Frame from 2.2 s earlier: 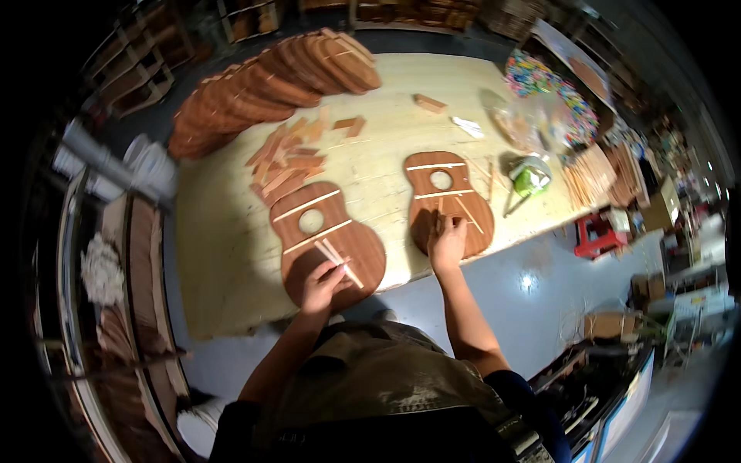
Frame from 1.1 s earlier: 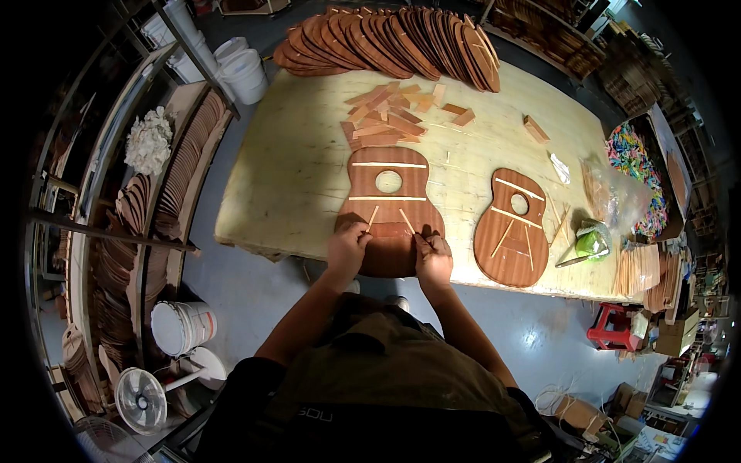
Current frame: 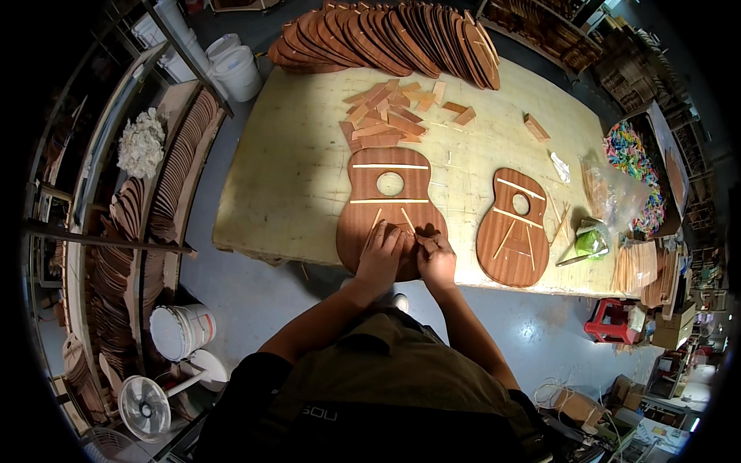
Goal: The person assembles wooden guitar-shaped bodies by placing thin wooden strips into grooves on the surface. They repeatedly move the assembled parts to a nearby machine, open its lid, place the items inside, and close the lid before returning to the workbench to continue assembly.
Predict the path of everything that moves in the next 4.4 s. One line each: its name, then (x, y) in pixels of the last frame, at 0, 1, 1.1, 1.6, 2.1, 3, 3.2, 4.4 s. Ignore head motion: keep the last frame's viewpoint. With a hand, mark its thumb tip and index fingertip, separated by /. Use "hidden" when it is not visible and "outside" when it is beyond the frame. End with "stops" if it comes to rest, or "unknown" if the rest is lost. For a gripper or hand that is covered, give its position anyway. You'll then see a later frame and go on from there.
left hand: (404, 259)/(404, 233) (405, 258)/(403, 231) (401, 256)/(399, 230) (368, 247)/(371, 232) (369, 232)/(366, 232) (495, 303)/(499, 303) (528, 319)/(529, 318) (584, 395)/(582, 393)
right hand: (422, 245)/(419, 238) (418, 245)/(415, 237) (418, 245)/(415, 237) (419, 248)/(415, 238) (412, 235)/(417, 234) (502, 377)/(494, 380) (485, 419)/(485, 417) (540, 458)/(540, 455)

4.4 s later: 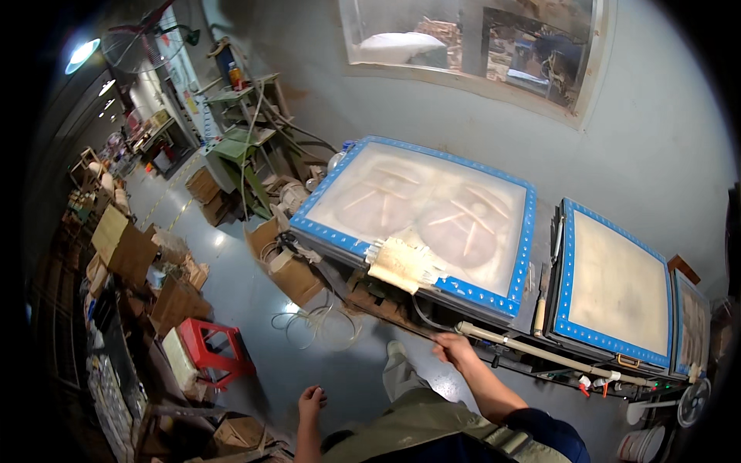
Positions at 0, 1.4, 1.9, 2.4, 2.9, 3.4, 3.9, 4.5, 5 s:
braced wooden guitar top: (377, 201) (377, 201) (377, 201) (375, 200) (375, 199) (321, 241) outside hidden hidden
braced wooden guitar top: (465, 227) (465, 227) (465, 227) (465, 227) (457, 233) (325, 240) outside hidden hidden
blue-framed press lid: (419, 218) (419, 188) (426, 167) (431, 125) stops
left hand: (318, 390)/(318, 388) (279, 332)/(279, 333) (277, 261)/(277, 258) (377, 208)/(381, 200) (389, 202)/(388, 200) (326, 228)/(328, 224) outside unknown
right hand: (438, 338)/(432, 339) (416, 259)/(414, 252) (440, 191)/(434, 206) (445, 133)/(438, 144) (472, 225)/(474, 222) (340, 224)/(341, 221) outside unknown

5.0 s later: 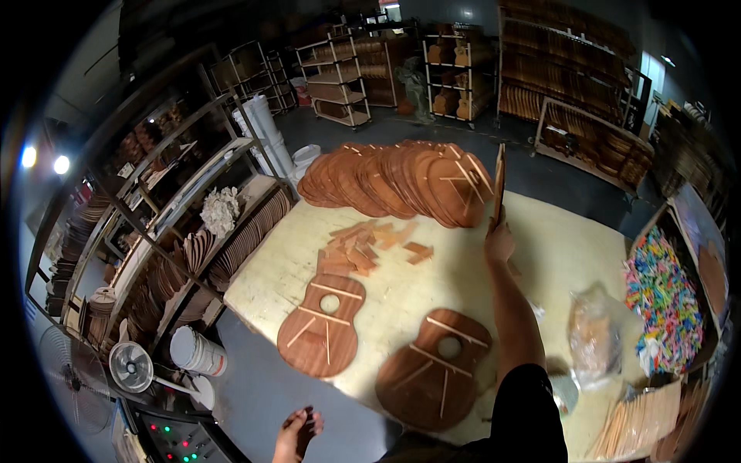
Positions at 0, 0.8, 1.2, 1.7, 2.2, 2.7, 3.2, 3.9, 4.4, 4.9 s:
braced wooden guitar top: (435, 370) (435, 370) (441, 370) (416, 345) (312, 295) (313, 295) outside hidden hidden hidden
braced wooden guitar top: (321, 326) (321, 326) (321, 326) (321, 326) (333, 329) (349, 353) outside hidden hidden hidden
braced wooden guitar top: (499, 188) (464, 192) stops
braced wooden guitar top: (501, 188) (469, 191) stops
left hand: (302, 414)/(310, 410) (373, 374)/(375, 368) (391, 389)/(390, 367) (358, 345)/(366, 346) (274, 319)/(282, 316) (262, 310)/(276, 306) (477, 436)/(490, 431) unknown
right hand: (489, 221)/(502, 211) (480, 365)/(484, 358) (463, 415)/(480, 409) (449, 403)/(463, 395) (363, 357)/(378, 349) (374, 406)/(395, 394) outside unknown

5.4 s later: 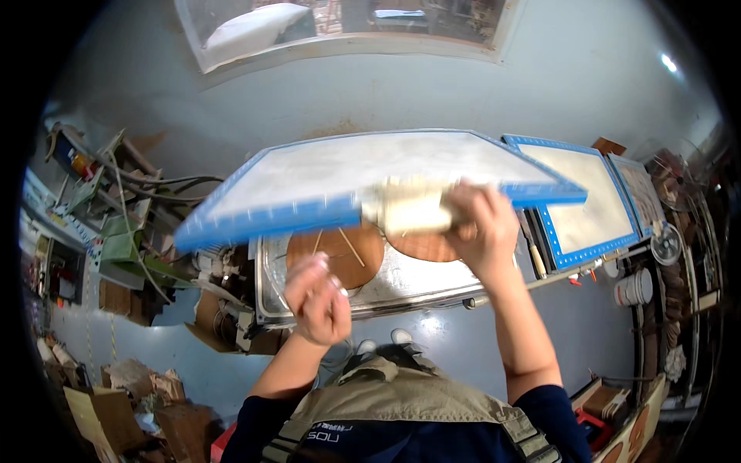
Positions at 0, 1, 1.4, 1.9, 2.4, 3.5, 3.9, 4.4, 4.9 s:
blue-framed press lid: (382, 179) (391, 216) (396, 214) (396, 214) (396, 214) hidden hidden hidden hidden
left hand: (338, 285)/(334, 270) (400, 280)/(396, 254) (403, 277)/(396, 250) (401, 276)/(395, 250) (405, 249)/(402, 229) (619, 419)/(621, 422) (610, 456)/(609, 459) (600, 456)/(601, 461) (603, 459)/outside
right hand: (443, 223)/(452, 194) (483, 318)/(508, 314) (472, 352)/(491, 353) (468, 373)/(473, 372) (470, 391)/(473, 388) outside outside outside outside

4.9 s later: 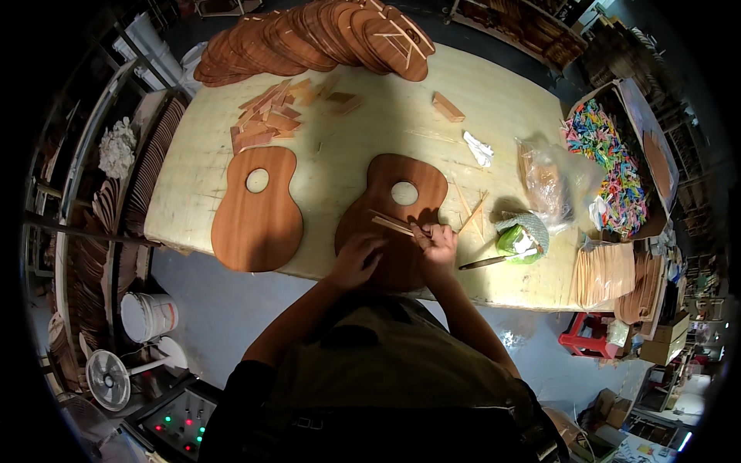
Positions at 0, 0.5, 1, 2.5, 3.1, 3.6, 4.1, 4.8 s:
bunch of thin wooden strips: (396, 225) (400, 232) (399, 230) (416, 241) (478, 252) (483, 250) (480, 247) (463, 238)
glue brush: (486, 262) (486, 262) (486, 262) (535, 265) (528, 284) (509, 281) (515, 269) (478, 270)
left hand: (381, 258)/(386, 245) (383, 255)/(385, 252) (382, 256)/(388, 251) (389, 250)/(395, 242) (466, 250)/(475, 261) (471, 250)/(481, 261) (465, 241)/(475, 253) (450, 237)/(460, 247)
right hand: (418, 241)/(413, 230) (427, 251)/(430, 245) (425, 244)/(425, 239) (534, 277)/(533, 270) (529, 291)/(523, 283) (510, 300)/(517, 289) (511, 290)/(519, 278) (486, 290)/(492, 275)

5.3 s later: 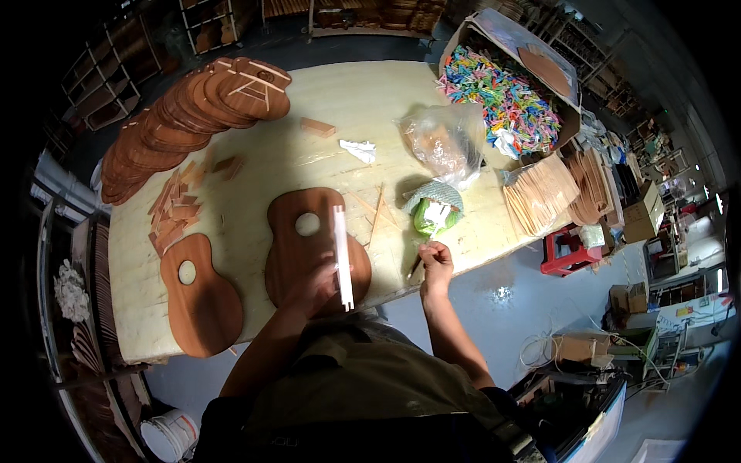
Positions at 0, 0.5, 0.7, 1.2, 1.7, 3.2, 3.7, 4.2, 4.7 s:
bunch of thin wooden strips: (343, 257) (308, 261) (304, 260) (284, 238) (288, 239) (292, 277) (294, 280) (229, 268) (180, 290)
left hand: (333, 264)/(343, 255) (304, 267)/(315, 253) (302, 269)/(310, 260) (286, 241)/(280, 236) (289, 242)/(280, 230) (295, 281)/(285, 283) (296, 283)/(286, 285) (236, 280)/(239, 275) (183, 294)/(177, 295)
right hand: (420, 249)/(428, 244) (336, 269)/(336, 267) (330, 267)/(331, 265) (334, 208)/(329, 205) (342, 222)/(347, 203) (344, 248)/(343, 229) (346, 257)/(351, 234) (255, 280)/(255, 279) (207, 255)/(197, 246)

